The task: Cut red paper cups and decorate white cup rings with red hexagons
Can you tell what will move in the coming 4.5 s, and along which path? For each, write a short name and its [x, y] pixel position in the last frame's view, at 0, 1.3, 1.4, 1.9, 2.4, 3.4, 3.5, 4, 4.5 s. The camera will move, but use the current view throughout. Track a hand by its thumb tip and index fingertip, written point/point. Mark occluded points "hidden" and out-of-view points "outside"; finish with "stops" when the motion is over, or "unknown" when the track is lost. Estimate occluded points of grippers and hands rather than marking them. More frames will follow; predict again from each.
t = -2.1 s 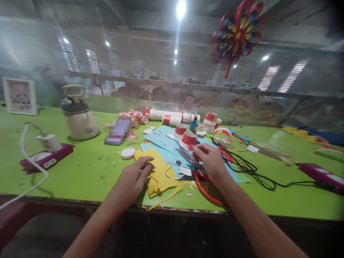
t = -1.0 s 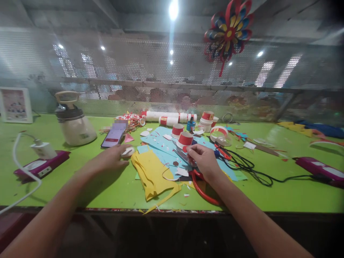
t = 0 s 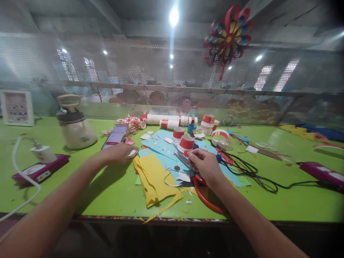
white cup ring base: [132, 154] [178, 163] [177, 164] [177, 162] stops
left hand: [133, 159]/[139, 149] [181, 171]/[184, 145] [181, 171]/[183, 146] [180, 171]/[178, 144] [178, 170]/[174, 142] stops
right hand: [186, 152]/[188, 158] [180, 162]/[183, 165] [180, 163]/[184, 163] [183, 156]/[185, 153] [181, 166]/[181, 151] [178, 169]/[178, 154] [178, 168]/[178, 154] [180, 172]/[178, 153] [180, 172]/[178, 155]

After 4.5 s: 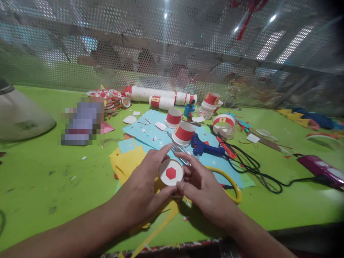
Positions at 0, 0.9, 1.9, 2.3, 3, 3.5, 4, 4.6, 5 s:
white cup ring base: [171, 173] [171, 172] [171, 172] [171, 172] [172, 172] [173, 173] [171, 173] [170, 173] [165, 168]
red paper hexagon: [171, 173] [171, 173] [171, 173] [171, 173] [171, 173] [172, 176] [171, 177] [170, 176] [175, 167]
left hand: [172, 182]/[172, 146] [172, 182]/[172, 146] [171, 181]/[173, 146] [172, 181]/[172, 145] [170, 182]/[172, 146] [175, 185]/[177, 149] [176, 186]/[177, 149] [168, 185]/[180, 157] [165, 179]/[174, 149]
right hand: [177, 186]/[174, 157] [176, 186]/[174, 157] [176, 186]/[173, 158] [175, 185]/[173, 157] [174, 183]/[173, 158] [173, 181]/[171, 163] [174, 178]/[171, 168] [169, 178]/[165, 178] [169, 175]/[166, 177]

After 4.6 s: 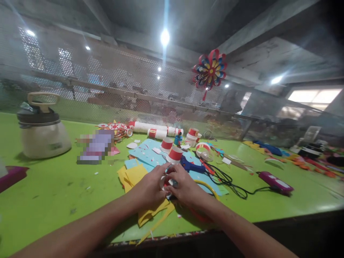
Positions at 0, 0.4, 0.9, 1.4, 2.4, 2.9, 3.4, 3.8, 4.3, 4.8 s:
white cup ring base: [166, 183] [162, 180] [161, 168] [147, 166] [120, 162] stops
red paper hexagon: [167, 183] [170, 175] [175, 165] [176, 166] [170, 162] [160, 158] [150, 153] [151, 156] hidden hidden
red and white paper cup: [175, 154] [175, 154] [175, 154] [175, 154] [175, 154] [175, 154] [175, 154] [174, 155] [172, 146] [193, 136]
left hand: [165, 189]/[173, 166] [163, 186]/[169, 162] [163, 172]/[162, 150] unknown
right hand: [166, 186]/[163, 185] [166, 183]/[164, 186] [177, 164]/[173, 169] [179, 163]/[174, 166] [173, 167]/[167, 165] [172, 169]/[166, 168] [193, 146]/[191, 146] [179, 150]/[179, 147] [177, 151]/[178, 151] [196, 139]/[195, 144]

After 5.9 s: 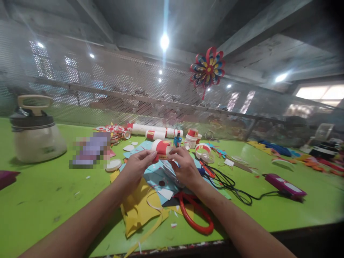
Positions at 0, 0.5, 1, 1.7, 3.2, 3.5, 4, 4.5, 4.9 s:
red and white paper cup: [162, 149] [162, 152] [158, 154] [157, 161] [159, 163] [161, 162] [160, 161] stops
left hand: [159, 153]/[158, 158] [160, 155]/[159, 159] [158, 154]/[158, 156] [162, 160]/[155, 149] [163, 163]/[163, 164] [162, 164]/[165, 162] [166, 161]/[166, 162] [164, 159]/[164, 162] [164, 159]/[163, 163]
right hand: [171, 159]/[166, 160] [174, 159]/[167, 161] [169, 164]/[164, 162] [159, 166]/[158, 166] [162, 165]/[164, 165] [163, 164]/[166, 165] [164, 163]/[168, 166] [170, 157]/[168, 165] [168, 161]/[170, 167]

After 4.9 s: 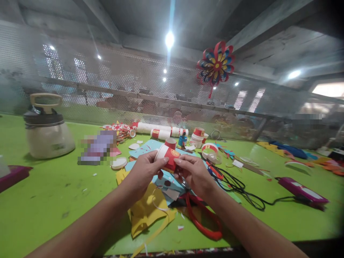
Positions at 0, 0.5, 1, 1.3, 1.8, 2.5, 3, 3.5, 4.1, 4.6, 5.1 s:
red and white paper cup: [168, 158] [168, 158] [168, 157] [167, 157] [168, 158] [169, 160] [167, 160] [167, 158] [162, 157] [159, 148] [151, 144]
large scissors with red and yellow handles: [188, 197] [188, 197] [188, 197] [188, 197] [188, 197] [188, 197] [188, 197] [188, 197] [188, 197] [190, 191] [194, 184]
left hand: [171, 159]/[170, 163] [169, 161]/[173, 159] [175, 164]/[173, 162] [175, 163]/[172, 164] [170, 167]/[173, 161] [167, 157]/[174, 160] [173, 160]/[173, 162] [173, 162]/[173, 162] [169, 160]/[168, 159] [165, 154]/[164, 151] [157, 147]/[156, 143]
right hand: [175, 161]/[177, 167] [174, 161]/[176, 169] [174, 160]/[174, 167] [174, 160]/[174, 169] [174, 159]/[174, 168] [174, 159]/[175, 167] [173, 160]/[174, 168] [173, 160]/[174, 169] [177, 154]/[175, 161] [208, 209]/[194, 194] [203, 197]/[194, 182]

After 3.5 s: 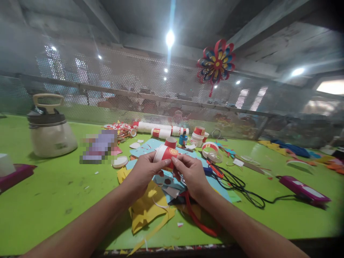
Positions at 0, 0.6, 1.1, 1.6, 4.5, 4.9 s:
red and white paper cup: [166, 157] [162, 155] [159, 147] [151, 143] [169, 162] [169, 163]
large scissors with red and yellow handles: [188, 195] [188, 195] [189, 190] [194, 182] [221, 199] [219, 199]
left hand: [172, 160]/[172, 160] [168, 159]/[167, 158] [164, 152]/[164, 150] [156, 145]/[156, 142] [171, 169]/[170, 168] [172, 171]/[168, 172]
right hand: [172, 158]/[173, 167] [177, 152]/[175, 160] [207, 207]/[194, 192] [203, 195]/[193, 181] [223, 208]/[217, 203] [224, 209]/[215, 204]

